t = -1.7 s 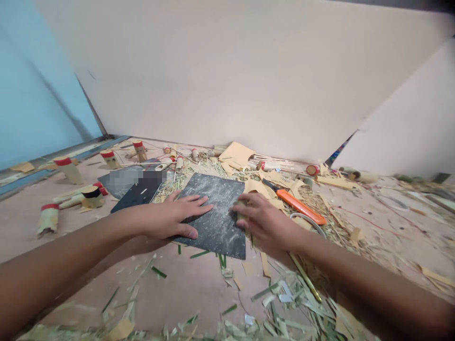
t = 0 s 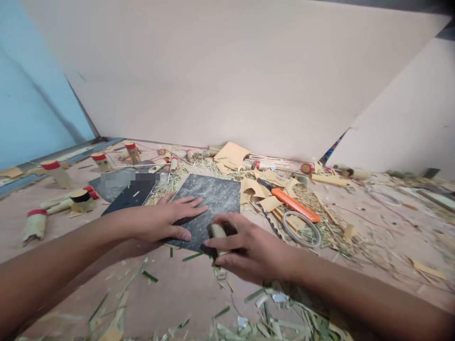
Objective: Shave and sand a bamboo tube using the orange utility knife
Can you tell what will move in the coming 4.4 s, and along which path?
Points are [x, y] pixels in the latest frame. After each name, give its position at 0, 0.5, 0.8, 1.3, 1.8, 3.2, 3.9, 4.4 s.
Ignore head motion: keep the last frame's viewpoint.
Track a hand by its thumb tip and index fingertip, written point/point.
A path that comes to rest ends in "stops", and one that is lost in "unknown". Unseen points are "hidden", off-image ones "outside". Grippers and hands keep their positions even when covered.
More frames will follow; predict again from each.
short bamboo tube: [220, 239] [223, 233] [223, 223] [233, 221] [226, 236] [234, 229] [235, 207] [224, 237]
right hand: [224, 246]/[211, 232] [224, 239]/[214, 229] [225, 236]/[215, 227] [231, 241]/[218, 223] [228, 242]/[219, 229] [240, 245]/[228, 216] [229, 230]/[226, 208] [227, 245]/[219, 212]

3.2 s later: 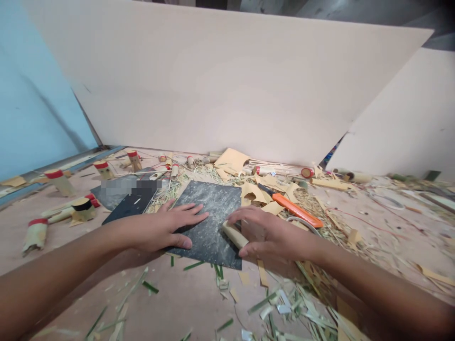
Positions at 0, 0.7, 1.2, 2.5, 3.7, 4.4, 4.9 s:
short bamboo tube: [235, 237] [236, 214] [225, 245] [222, 259] [227, 229] [241, 212] [237, 217]
right hand: [242, 253]/[229, 223] [230, 237]/[226, 214] [229, 253]/[220, 219] [225, 258]/[217, 231] [227, 247]/[222, 222] [234, 227]/[232, 207] [233, 239]/[228, 216]

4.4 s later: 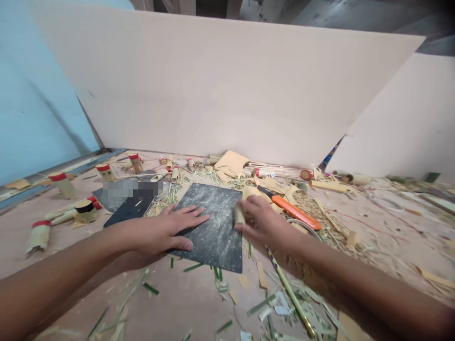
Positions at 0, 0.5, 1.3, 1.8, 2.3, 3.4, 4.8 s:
short bamboo tube: [240, 215] [236, 219] [223, 251] [234, 223] [241, 212] [238, 213] [227, 239]
right hand: [232, 230]/[231, 210] [232, 241]/[227, 218] [228, 254]/[221, 225] [231, 240]/[225, 218] [232, 236]/[229, 217] [231, 236]/[227, 216] [231, 246]/[222, 217]

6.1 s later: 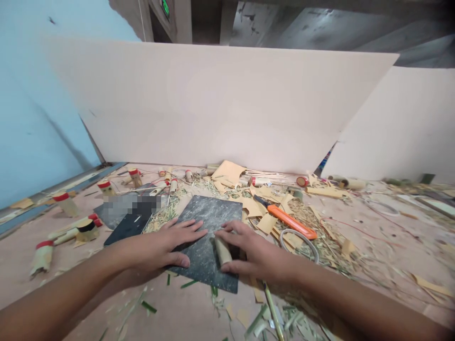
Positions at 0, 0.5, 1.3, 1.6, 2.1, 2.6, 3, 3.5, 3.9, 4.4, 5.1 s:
short bamboo tube: [223, 251] [228, 228] [228, 244] [226, 259] [230, 239] [236, 222] [243, 205] [241, 219] [233, 233] [229, 256] [235, 225]
left hand: [194, 262]/[209, 230] [193, 259]/[204, 218] [192, 260]/[202, 221] [193, 261]/[203, 222] unknown
right hand: [227, 258]/[217, 230] [224, 244]/[217, 219] [230, 254]/[218, 233] [230, 264]/[217, 239] [228, 250]/[224, 233] [235, 237]/[232, 226] [252, 197]/[235, 208] [253, 209]/[230, 214] [232, 242]/[227, 223] [230, 257]/[222, 242] [232, 237]/[228, 232]

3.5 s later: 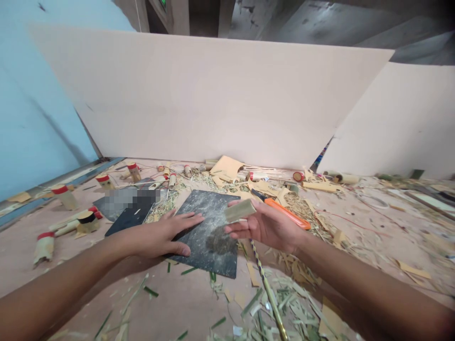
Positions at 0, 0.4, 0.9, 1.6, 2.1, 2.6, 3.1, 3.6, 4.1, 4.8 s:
short bamboo tube: [240, 210] [231, 224] [227, 246] [233, 217] [238, 207] [233, 218] [248, 208] [239, 224] [231, 253] [239, 237]
dark sandpaper sheet: [206, 230] [206, 230] [207, 231] [205, 229] [205, 227] [215, 222] [215, 218] [210, 219] stops
left hand: [193, 250]/[204, 217] [192, 250]/[203, 217] [192, 250]/[204, 218] [195, 250]/[204, 216] [177, 244]/[192, 210] [198, 236]/[200, 214] [204, 236]/[199, 214] [219, 243]/[210, 218] [221, 245]/[219, 216] [221, 244]/[219, 214]
right hand: [250, 200]/[229, 206] [230, 233]/[226, 215] [228, 247]/[221, 233] [230, 229]/[226, 224] [234, 214]/[231, 201] [232, 226]/[227, 211] [243, 214]/[241, 203] [236, 231]/[234, 216] [231, 253]/[229, 241] [235, 243]/[231, 239]

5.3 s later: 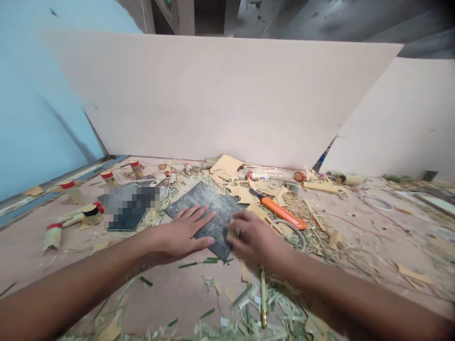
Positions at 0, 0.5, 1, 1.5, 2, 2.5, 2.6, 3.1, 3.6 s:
short bamboo tube: [232, 233] [238, 223] [239, 219] [244, 212] [244, 212] [225, 239] [227, 234] [218, 243] [223, 252]
right hand: [229, 240]/[225, 236] [234, 231]/[229, 228] [233, 233]/[227, 228] [239, 223]/[233, 216] [242, 214]/[240, 201] [227, 254]/[215, 234] [229, 247]/[217, 224] [223, 257]/[203, 233] [232, 258]/[208, 241]

